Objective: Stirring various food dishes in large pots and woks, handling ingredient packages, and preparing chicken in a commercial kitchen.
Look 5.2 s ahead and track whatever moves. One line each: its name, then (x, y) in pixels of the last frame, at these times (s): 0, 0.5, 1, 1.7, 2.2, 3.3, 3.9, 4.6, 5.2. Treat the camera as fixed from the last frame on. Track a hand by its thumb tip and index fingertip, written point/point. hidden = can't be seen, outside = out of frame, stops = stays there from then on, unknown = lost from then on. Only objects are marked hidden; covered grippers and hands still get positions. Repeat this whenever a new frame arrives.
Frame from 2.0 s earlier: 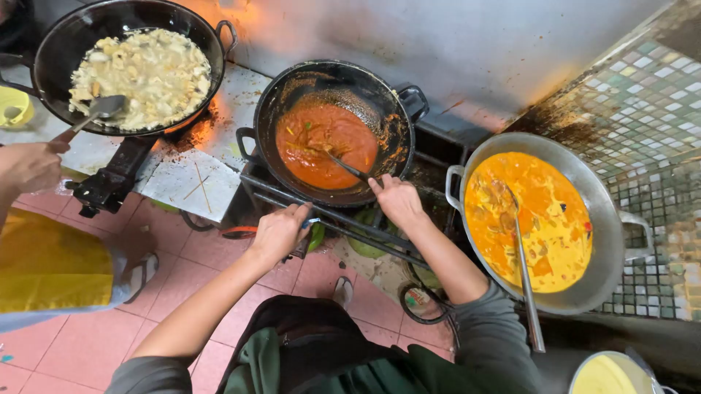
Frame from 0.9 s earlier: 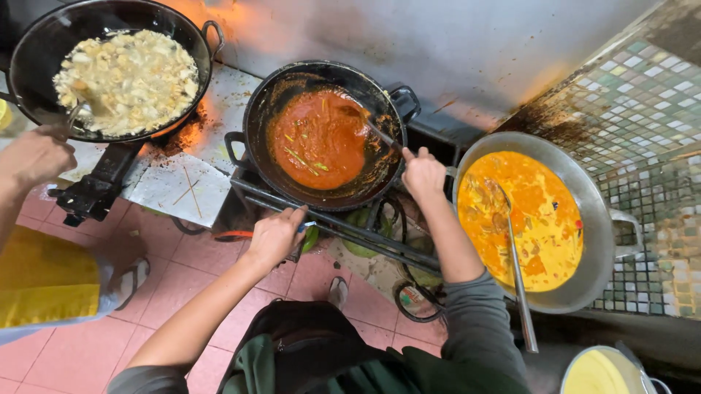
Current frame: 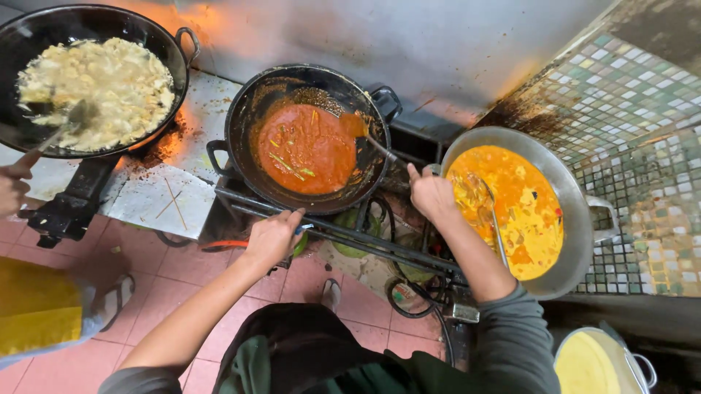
metal spatula with dark handle: (378, 146) (387, 121) (332, 185) (348, 157) (330, 165) (339, 188) stops
long steel spatula: (498, 239) (498, 239) (498, 239) (498, 239) (498, 239) (498, 239) (562, 253) (602, 286) (543, 262)
crumpled blue plastic wrapper: (302, 228) (308, 223) (303, 224) (303, 229) (296, 234) (332, 267) (412, 293) (431, 288) (419, 287)
left hand: (302, 234)/(301, 210) (306, 229)/(306, 206) (303, 229)/(302, 206) (304, 233)/(303, 210) (298, 238)/(294, 215) (334, 270)/(335, 249) (415, 296)/(413, 279) (432, 291)/(435, 271) (419, 292)/(421, 271)
right hand: (415, 182)/(412, 164) (421, 160)/(416, 142) (350, 207)/(351, 198) (372, 194)/(373, 179) (348, 190)/(350, 179) (408, 243)/(421, 224) (567, 305)/(570, 282) (609, 304)/(612, 309) (535, 277)/(538, 275)

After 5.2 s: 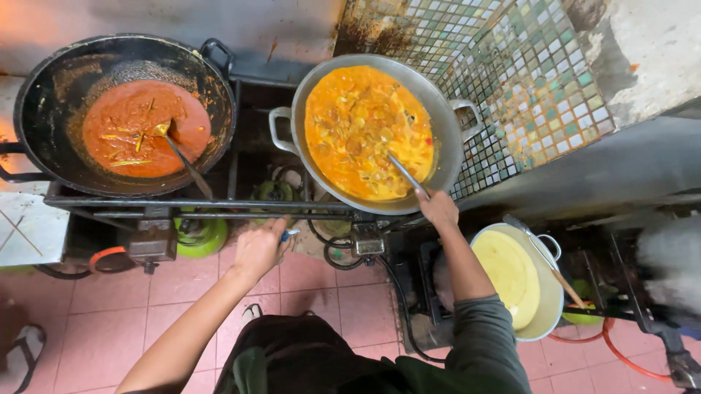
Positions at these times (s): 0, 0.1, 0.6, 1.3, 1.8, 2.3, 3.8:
long steel spatula: (405, 173) (407, 175) (387, 174) (372, 178) (394, 199) hidden hidden
crumpled blue plastic wrapper: (288, 234) (287, 235) (284, 237) (289, 252) (407, 338) outside outside
left hand: (289, 239)/(285, 218) (287, 240)/(285, 219) (285, 243)/(286, 220) (288, 256)/(284, 245) (419, 333)/(425, 322) outside outside
right hand: (417, 191)/(424, 190) (422, 200)/(429, 194) (423, 227)/(433, 210) (387, 226)/(404, 210) (412, 361)/(413, 330) outside outside

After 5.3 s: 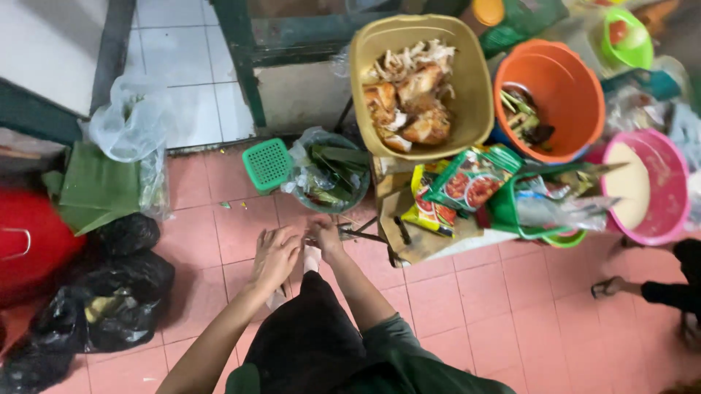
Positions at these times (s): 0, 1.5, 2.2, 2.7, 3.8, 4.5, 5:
green and yellow seasoning packets: (462, 186) (462, 186) (462, 186) (462, 186) (441, 193) (454, 230) (415, 248)
left hand: (297, 249)/(297, 240) (496, 133)/(480, 120) (477, 133)/(463, 113) (517, 148)/(507, 141) (376, 178)/(367, 177) (397, 210)/(392, 206) (375, 238)/(358, 227)
right hand: (314, 223)/(316, 216) (565, 99)/(565, 91) (602, 46)/(599, 32) (602, 24)/(603, 17) (465, 165)/(456, 153) (443, 192)/(434, 194) (400, 217)/(395, 223)

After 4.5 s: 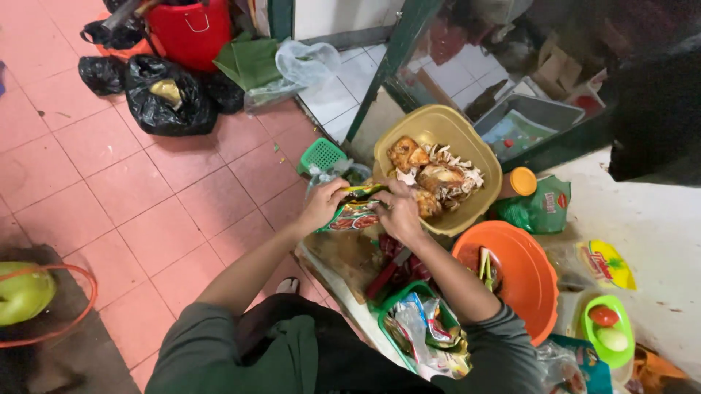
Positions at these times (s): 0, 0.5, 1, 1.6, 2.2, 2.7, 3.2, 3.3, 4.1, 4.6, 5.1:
green and yellow seasoning packets: (355, 209) (320, 209) (211, 139) (202, 5) outside outside outside outside outside outside (272, 24)
left hand: (345, 190)/(347, 185) (314, 213)/(315, 194) (229, 157)/(233, 144) (219, 55)/(219, 43) outside outside outside outside outside outside (282, 62)/(290, 69)
right hand: (379, 208)/(373, 198) (341, 188)/(335, 182) (243, 123)/(231, 119) (240, 24)/(229, 19) outside outside outside outside outside outside (280, 58)/(289, 55)

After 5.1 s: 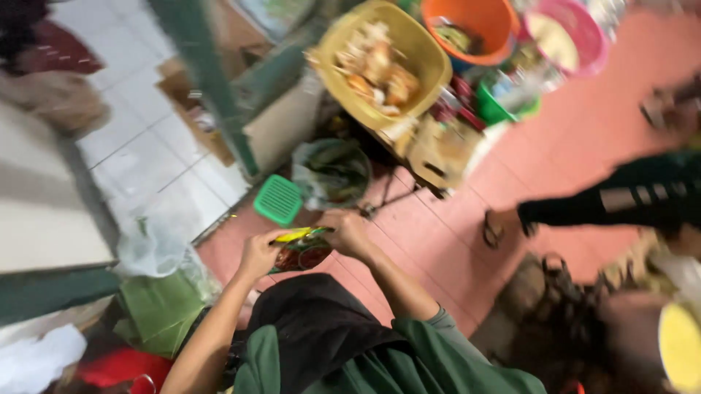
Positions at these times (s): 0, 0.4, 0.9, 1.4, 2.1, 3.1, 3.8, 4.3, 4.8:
green and yellow seasoning packets: (301, 247) (401, 237) (472, 185) (561, 155) (649, 73) outside outside outside outside
left hand: (280, 246)/(286, 234) (391, 218)/(402, 214) (457, 171)/(468, 170) (542, 145)/(554, 143) (645, 60)/(656, 58) outside outside outside outside
right hand: (319, 236)/(315, 226) (436, 230)/(427, 217) (512, 180)/(507, 168) (598, 150)/(593, 137) (681, 77)/(682, 65) outside outside outside outside

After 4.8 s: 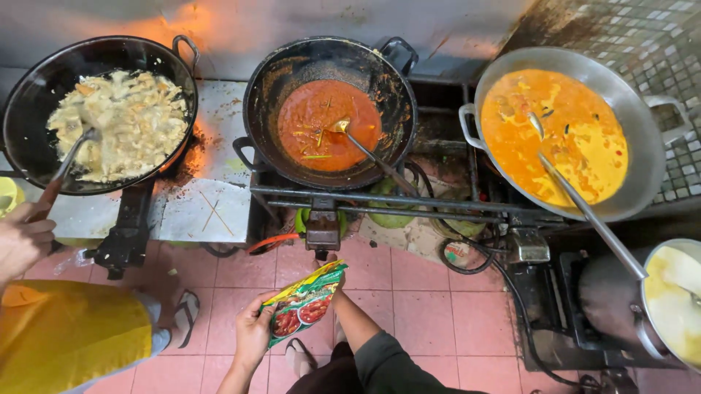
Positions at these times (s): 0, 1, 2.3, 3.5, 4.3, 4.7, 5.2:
long steel spatula: (580, 205) (580, 205) outside outside (595, 168) (632, 166) outside
green and yellow seasoning packets: (303, 302) (377, 284) (445, 229) (477, 255) (479, 255) (476, 261) (486, 253)
left hand: (273, 304)/(279, 293) (352, 273)/(356, 265) (421, 228)/(420, 219) (449, 254)/(453, 243) (453, 257)/(455, 246) (447, 264)/(450, 251) (458, 253)/(461, 242)
right hand: (302, 247)/(307, 241) (537, 241)/(544, 232) outside outside (618, 189)/(621, 187) (662, 193)/(666, 174) outside

